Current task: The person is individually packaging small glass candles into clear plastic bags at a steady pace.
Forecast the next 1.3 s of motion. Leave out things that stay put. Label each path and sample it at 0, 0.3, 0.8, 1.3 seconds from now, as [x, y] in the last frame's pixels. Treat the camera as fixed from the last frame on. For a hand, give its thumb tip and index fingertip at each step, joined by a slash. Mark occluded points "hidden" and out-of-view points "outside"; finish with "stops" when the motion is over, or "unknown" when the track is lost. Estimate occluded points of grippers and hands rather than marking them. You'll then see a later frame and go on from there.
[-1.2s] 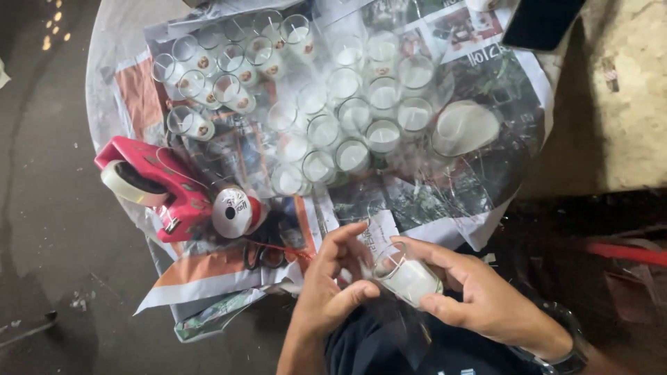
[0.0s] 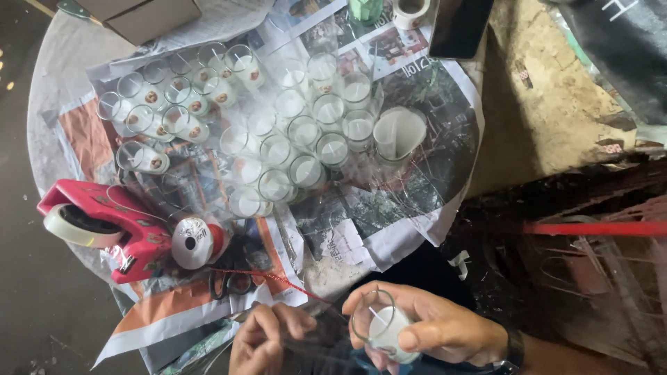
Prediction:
small glass candle: [386, 327] [392, 293] [376, 299] [354, 305]
clear plastic bag: [321, 325] [319, 253] hidden hidden
left hand: [277, 340]/[276, 339] [271, 268]/[272, 272] [272, 247]/[249, 226] [284, 240]/[258, 219]
right hand: [403, 340]/[347, 313] [403, 290]/[367, 260] [405, 289]/[353, 269] [379, 294]/[336, 273]

